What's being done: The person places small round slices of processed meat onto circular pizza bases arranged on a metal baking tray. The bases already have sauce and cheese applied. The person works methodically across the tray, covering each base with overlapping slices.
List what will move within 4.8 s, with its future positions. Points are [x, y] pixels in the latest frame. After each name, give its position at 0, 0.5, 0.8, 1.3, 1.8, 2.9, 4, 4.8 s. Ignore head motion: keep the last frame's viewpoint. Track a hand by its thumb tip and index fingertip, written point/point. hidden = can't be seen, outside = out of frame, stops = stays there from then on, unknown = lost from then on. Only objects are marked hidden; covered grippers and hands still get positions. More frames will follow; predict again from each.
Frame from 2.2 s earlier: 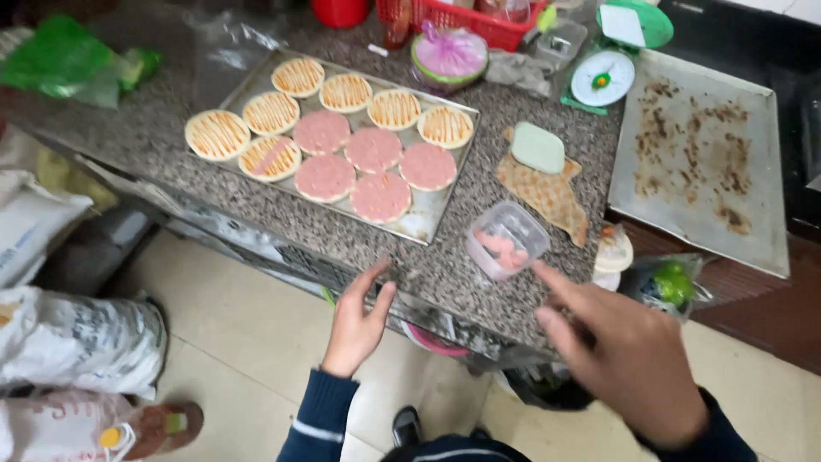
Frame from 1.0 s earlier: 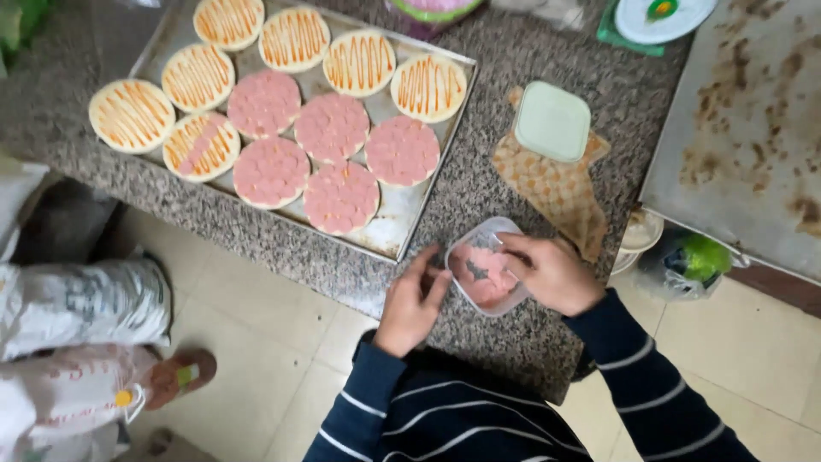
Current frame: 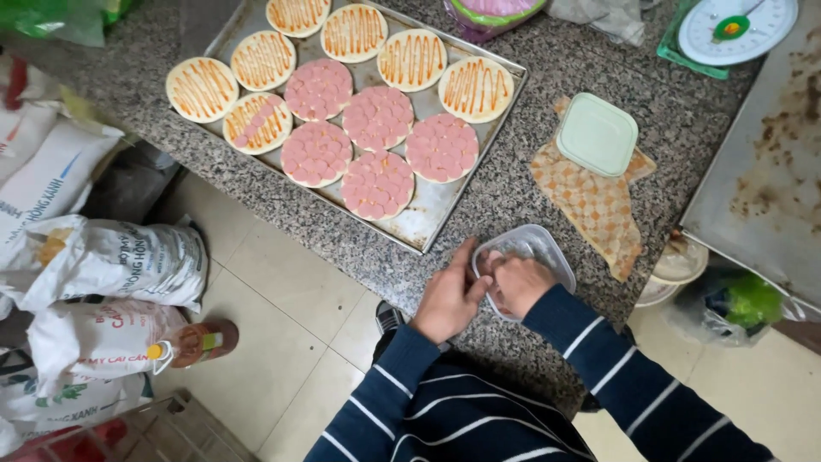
handful of round pink meat slices: [498, 276] [495, 269] [494, 272] [505, 285] [503, 287] [485, 281] [235, 195] [236, 138]
left hand: [496, 285]/[481, 241] [499, 285]/[485, 243] [494, 284]/[481, 242] [491, 280]/[480, 241] [492, 282]/[479, 242] [472, 257]/[476, 249] [220, 188]/[228, 178] [231, 149]/[234, 147]
right hand: [499, 296]/[502, 275] [495, 283]/[494, 257] [492, 288]/[483, 270] [507, 284]/[500, 273] [503, 299]/[497, 286] [484, 248]/[470, 256] [260, 201]/[267, 208] [255, 152]/[264, 164]

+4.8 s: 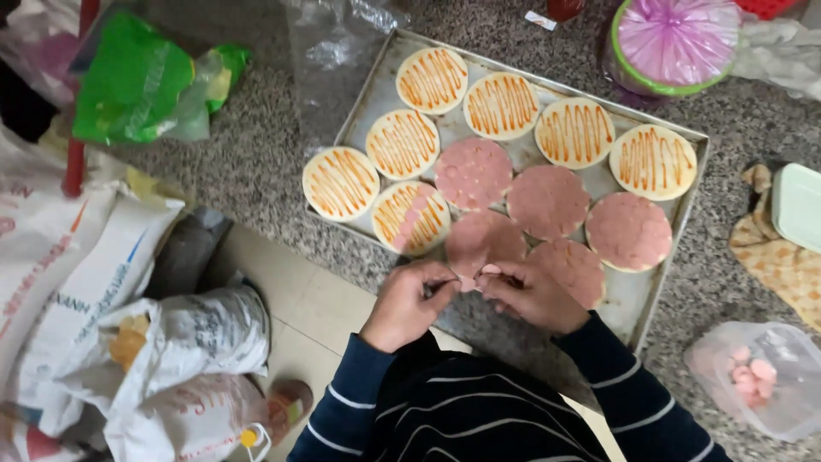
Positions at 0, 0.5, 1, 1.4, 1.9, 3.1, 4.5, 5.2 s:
handful of round pink meat slices: [481, 281] [461, 229] [459, 231] [456, 230] [447, 222] [432, 222] [419, 226] [424, 226]
left hand: [458, 286]/[458, 282] [373, 186]/[372, 190] [409, 187]/[408, 189] [405, 187]/[399, 191] [407, 184]/[394, 187] [392, 182]/[387, 187] [390, 186]/[385, 191] [377, 184]/[369, 189]
right hand: [474, 281]/[478, 290] [468, 202]/[452, 215] [460, 207]/[448, 212] [458, 204]/[451, 213] [442, 198]/[437, 209] [425, 202]/[416, 211] [419, 193]/[408, 217] [422, 210]/[418, 212]

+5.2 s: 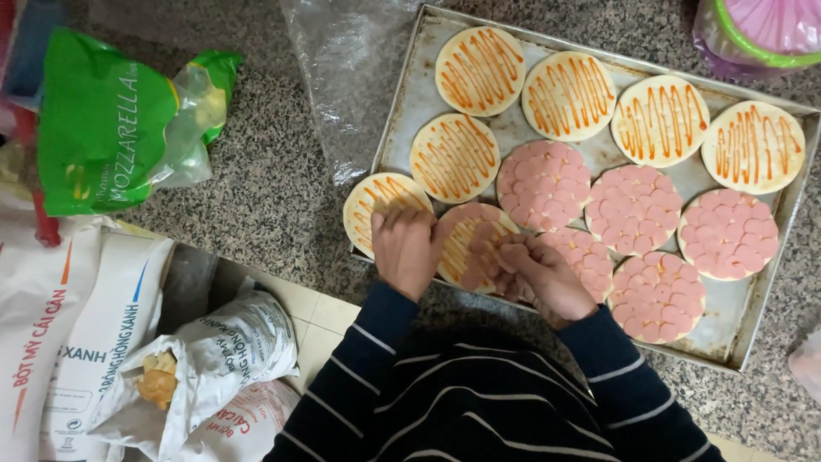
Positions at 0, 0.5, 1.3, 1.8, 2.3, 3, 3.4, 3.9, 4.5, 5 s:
left hand: [443, 222]/[433, 228] [450, 220]/[436, 226] [488, 250]/[481, 251] [438, 236]/[431, 241] [438, 236]/[425, 252] [482, 254]/[489, 244] [482, 256]/[479, 251] [481, 258]/[484, 251] [439, 247]/[436, 246] [447, 258]/[435, 260]
right hand: [503, 248]/[493, 246] [514, 234]/[490, 234] [497, 245]/[481, 234] [495, 251]/[485, 236] [501, 252]/[489, 243] [490, 244]/[477, 250] [497, 243]/[484, 249] [494, 242]/[478, 251] [499, 235]/[490, 248] [508, 244]/[499, 245]

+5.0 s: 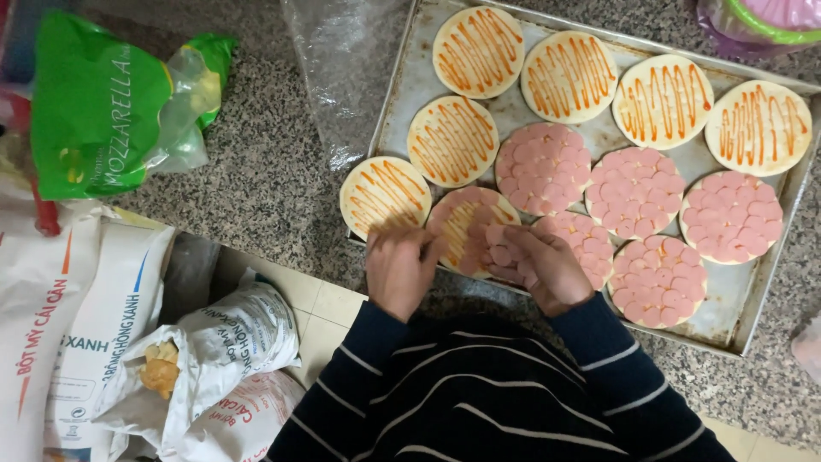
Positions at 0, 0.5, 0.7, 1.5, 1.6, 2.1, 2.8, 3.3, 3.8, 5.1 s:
handful of round pink meat slices: [504, 253] [492, 258] [485, 267] [504, 257] [503, 257] [487, 261] [506, 252] [519, 240] [506, 245] [512, 246]
left hand: [445, 243]/[433, 246] [438, 243]/[432, 239] [473, 251]/[470, 240] [457, 261]/[449, 258] [456, 260]/[447, 260] [471, 248]/[467, 239] [457, 210]/[451, 212] [466, 206]/[457, 210] [498, 217]/[483, 232] [467, 225]/[456, 231]
right hand: [507, 229]/[498, 231] [496, 235]/[487, 241] [483, 243]/[475, 245] [512, 236]/[501, 237] [511, 236]/[501, 237] [494, 243]/[484, 241] [504, 242]/[491, 230] [509, 244]/[507, 229] [510, 235]/[502, 225] [510, 238]/[505, 234]

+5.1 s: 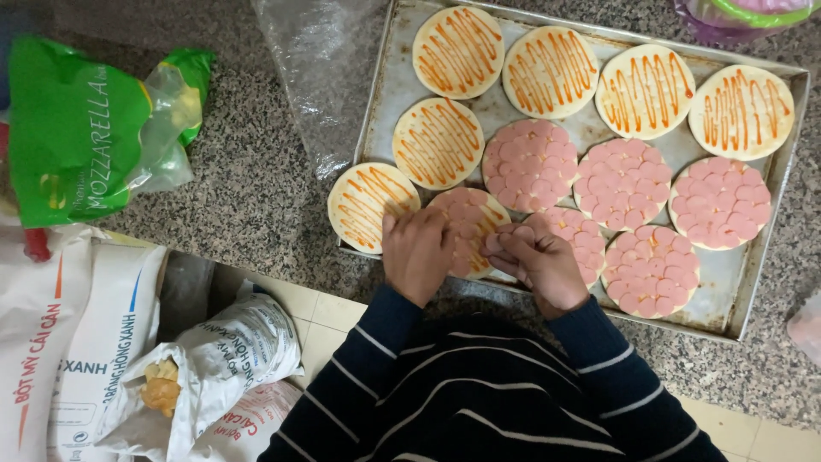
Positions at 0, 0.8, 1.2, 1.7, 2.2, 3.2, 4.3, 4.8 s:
left hand: [456, 226]/[445, 232] [456, 223]/[443, 226] [477, 244]/[478, 232] [433, 233]/[431, 227] [447, 241]/[439, 251] [426, 209]/[423, 211] [481, 236]/[481, 227] [428, 224]/[423, 225]
right hand: [501, 237]/[496, 233] [506, 230]/[495, 241] [495, 229]/[484, 250] [501, 233]/[485, 237] [500, 230]/[492, 231] [490, 238]/[483, 233] [491, 236]/[478, 234] [496, 232]/[492, 228]

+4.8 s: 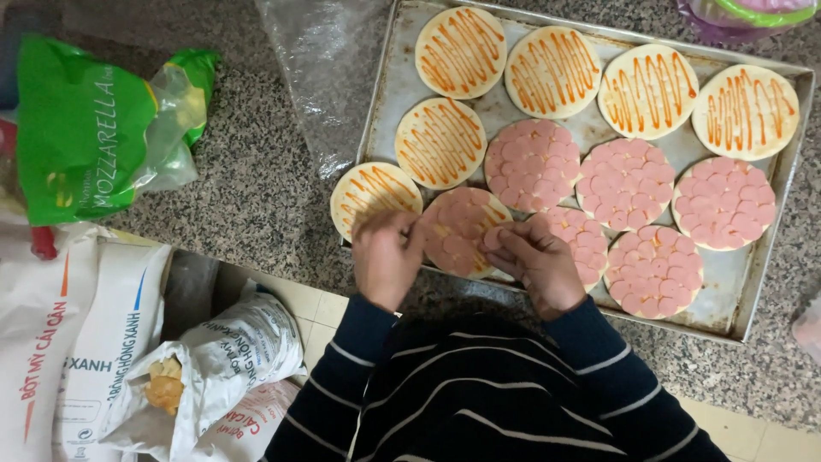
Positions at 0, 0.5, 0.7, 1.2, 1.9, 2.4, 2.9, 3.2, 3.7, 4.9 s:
handful of round pink meat slices: [496, 241] [493, 244] [490, 245] [512, 253] [545, 235] [521, 239] [516, 251] [555, 245] [560, 238] [560, 249]
left hand: [429, 224]/[424, 226] [438, 228]/[433, 232] [452, 233]/[446, 229] [501, 230]/[490, 230] [497, 203]/[484, 205] [525, 221]/[518, 220] [533, 231]/[524, 223] [503, 219]/[500, 212] [510, 213]/[497, 218] [514, 234]/[497, 241]
right hand: [497, 232]/[493, 229] [496, 235]/[491, 233] [496, 234]/[490, 236] [514, 232]/[507, 243] [549, 229]/[549, 228] [532, 234]/[523, 231] [523, 240]/[512, 241] [565, 235]/[552, 220] [564, 233]/[560, 222] [572, 228]/[554, 235]

